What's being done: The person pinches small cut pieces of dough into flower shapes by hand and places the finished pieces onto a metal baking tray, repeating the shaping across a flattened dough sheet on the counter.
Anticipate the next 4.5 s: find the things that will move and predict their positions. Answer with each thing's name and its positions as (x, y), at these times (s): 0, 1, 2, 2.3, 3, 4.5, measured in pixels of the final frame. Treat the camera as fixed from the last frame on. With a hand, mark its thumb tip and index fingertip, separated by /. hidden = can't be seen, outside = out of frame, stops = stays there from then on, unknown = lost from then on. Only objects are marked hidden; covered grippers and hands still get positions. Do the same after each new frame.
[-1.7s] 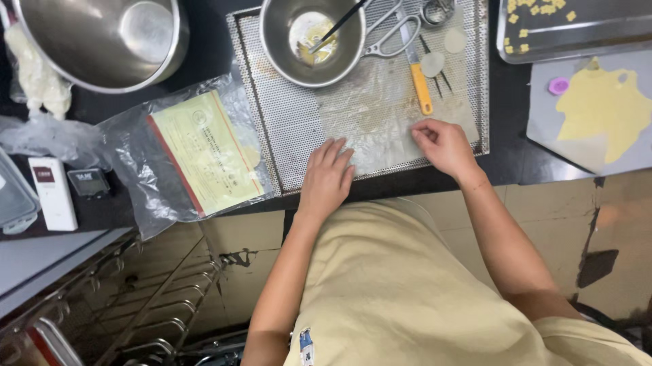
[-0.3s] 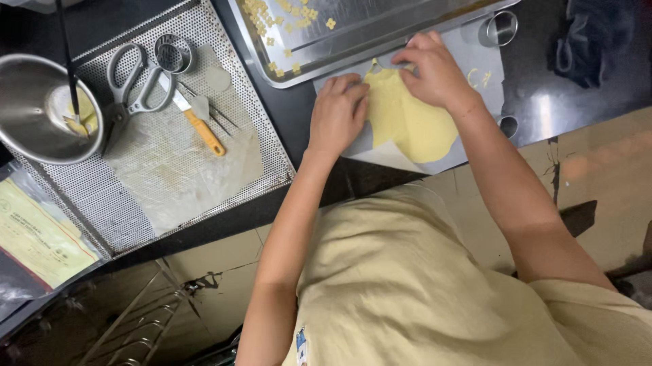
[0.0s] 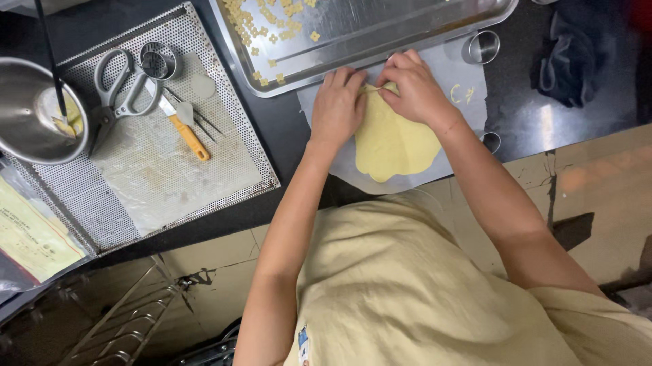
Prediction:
wooden toothpick: (373, 86) (379, 74) (378, 78) (377, 74) hidden hidden
small yellow dough flower: hidden hidden hidden hidden (392, 82) (407, 85)
left hand: (363, 96)/(364, 74) (364, 91)/(370, 78) (382, 85)/(379, 80) (377, 78)/(376, 78) (375, 74)/(372, 76) (400, 90)/(403, 87)
right hand: (382, 94)/(383, 87) (387, 83)/(388, 78) (390, 74)/(391, 69) (398, 74)/(390, 71) (384, 88)/(384, 77) (414, 81)/(413, 84)

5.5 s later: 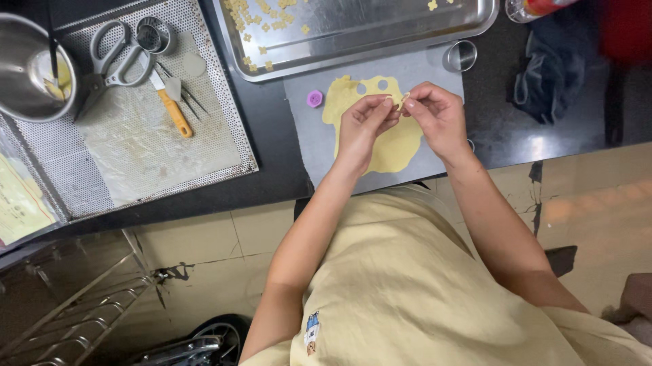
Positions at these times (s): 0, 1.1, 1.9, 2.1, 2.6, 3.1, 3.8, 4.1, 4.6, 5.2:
wooden toothpick: (401, 103) (421, 106) (443, 96) (443, 99) hidden hidden (384, 94) (387, 96) hidden hidden
small yellow dough flower: (393, 101) (410, 86) (415, 26) (417, 12) stops
small yellow dough flower: hidden hidden hidden hidden hidden hidden (391, 87) (395, 83) (399, 83) (416, 88)
left hand: (386, 102)/(391, 99) (397, 87)/(404, 84) (412, 12)/(406, 13) (405, 3)/(399, 2) (362, 103)/(366, 97) (379, 104)/(378, 88) (386, 101)/(381, 94) (388, 102)/(384, 97) (386, 86)/(379, 86) (414, 93)/(413, 96)
right hand: (407, 103)/(408, 103) (432, 112)/(434, 110) (445, 98)/(450, 97) (446, 98)/(450, 97) (393, 99)/(395, 89) (391, 98)/(391, 84) (394, 90)/(392, 78) (398, 84)/(397, 76) (406, 89)/(403, 78) (423, 88)/(420, 88)

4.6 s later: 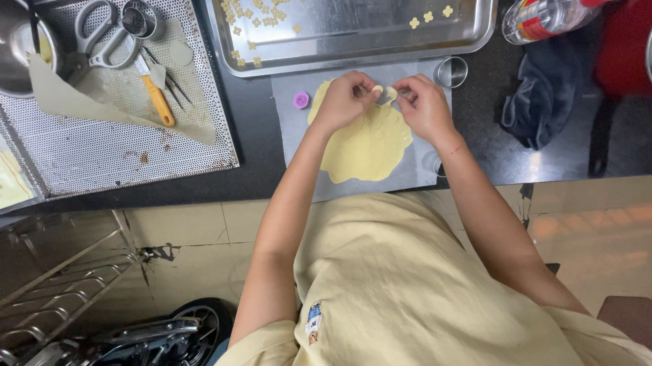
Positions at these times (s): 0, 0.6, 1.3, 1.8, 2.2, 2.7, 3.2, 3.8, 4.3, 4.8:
wooden toothpick: hidden hidden (416, 107) (409, 98) (415, 102) (436, 100) (440, 105) (430, 90) hidden hidden
small yellow dough flower: (391, 93) (407, 99) (414, 101) (402, 86) (407, 92) (426, 109) (410, 77) (398, 30) stops
left hand: (379, 93)/(372, 93) (404, 105)/(403, 107) (412, 108)/(411, 110) (392, 87)/(397, 91) (394, 91)/(405, 89) (421, 110)/(427, 108) (404, 76)/(409, 75) (384, 20)/(390, 14) (355, 97)/(357, 90) (384, 122)/(385, 111)
right hand: (399, 99)/(397, 87) (414, 100)/(411, 100) (423, 98)/(420, 98) (425, 104)/(421, 104) (437, 103)/(431, 103) (456, 88)/(449, 91) (448, 98)/(443, 99) (430, 98)/(435, 95) (387, 108)/(391, 105) (391, 109)/(394, 107)

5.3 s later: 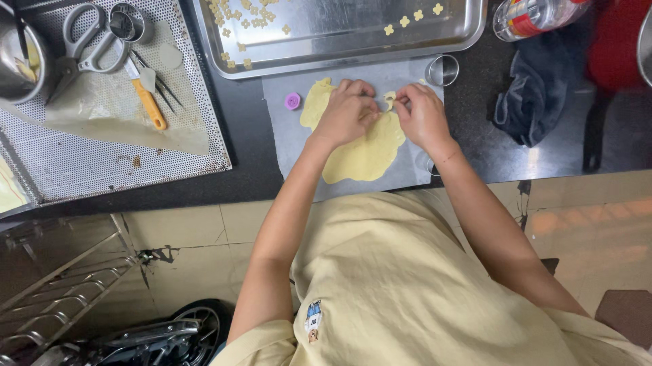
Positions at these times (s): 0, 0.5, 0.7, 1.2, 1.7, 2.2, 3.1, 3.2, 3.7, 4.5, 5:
small yellow dough flower: hidden hidden hidden hidden (376, 109) (402, 104) (399, 95) (399, 95) (405, 99) stops
left hand: (375, 119)/(375, 114) (369, 111)/(369, 107) (367, 111)/(367, 107) (366, 110)/(366, 106) (365, 110)/(364, 107) (402, 108)/(401, 106) (397, 98)/(398, 94) (394, 98)/(395, 90) (397, 100)/(398, 93) (409, 107)/(411, 94) (401, 102)/(403, 93)
right hand: (397, 103)/(400, 96) (381, 114)/(385, 110) (386, 112)/(390, 107) (379, 117)/(374, 105) (384, 113)/(387, 110) (409, 108)/(408, 107) (416, 111)/(416, 111) (415, 113)/(415, 113) (413, 108)/(413, 104) (417, 106)/(419, 105) (420, 104)/(421, 103)

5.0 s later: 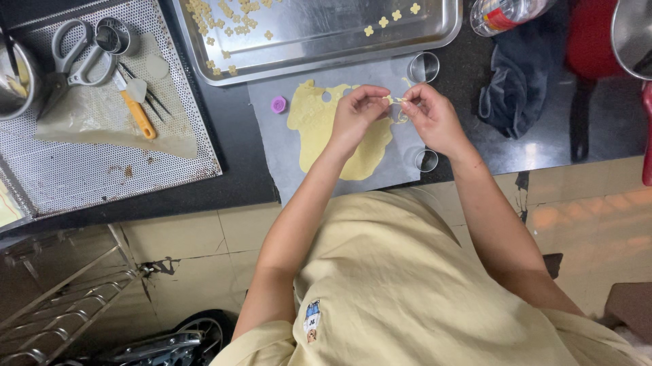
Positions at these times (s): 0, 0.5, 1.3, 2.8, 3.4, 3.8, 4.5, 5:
wooden toothpick: (397, 100) (399, 106) hidden hidden (368, 116) (376, 115) (381, 110) (385, 107)
small yellow dough flower: (389, 99) (397, 107) (357, 56) (352, 35) stops
small yellow dough flower: hidden hidden hidden hidden hidden (365, 111) (377, 107) (380, 107)
left hand: (384, 103)/(386, 94) (390, 108)/(397, 100) (354, 60)/(354, 54) (370, 125)/(366, 117) (370, 122)/(364, 118) (366, 114)/(359, 113) (377, 113)/(374, 113) (380, 113)/(379, 113)
right hand: (402, 104)/(404, 103) (403, 109)/(403, 107) (411, 106)/(413, 107) (377, 111)/(379, 103) (387, 109)/(385, 104) (387, 110)/(384, 106) (384, 110)/(385, 110) (388, 110)/(388, 110)

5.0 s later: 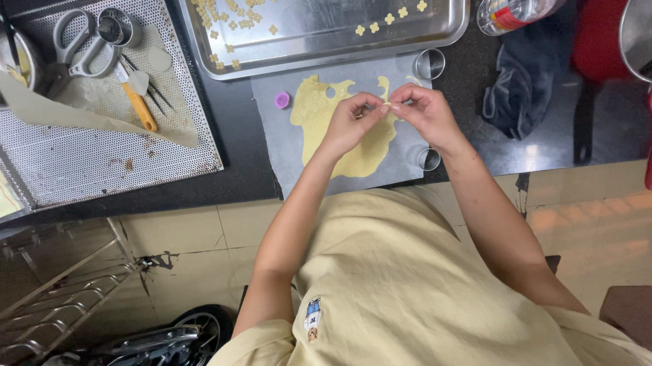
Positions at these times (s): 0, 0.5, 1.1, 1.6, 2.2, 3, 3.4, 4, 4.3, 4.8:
wooden toothpick: (391, 104) (393, 104) (399, 106) (404, 104) (412, 93) hidden hidden (381, 118) hidden hidden
small yellow dough flower: (386, 104) (383, 99) (382, 110) (368, 82) (344, 40) (348, 32) stops
left hand: (386, 110)/(384, 110) (379, 105)/(381, 107) (381, 115)/(380, 117) (368, 85)/(369, 85) (340, 41)/(338, 40) (352, 75)/(351, 73) (368, 121)/(376, 115) (384, 126)/(376, 124) (377, 127)/(376, 121) (393, 121)/(389, 118)
right hand: (394, 107)/(393, 107) (400, 102)/(396, 102) (410, 97)/(405, 97) (411, 99)/(409, 98) (412, 96)/(418, 96) (387, 120)/(388, 110) (387, 121)/(388, 111) (390, 116)/(391, 109) (398, 108)/(399, 106) (398, 108)/(397, 105)

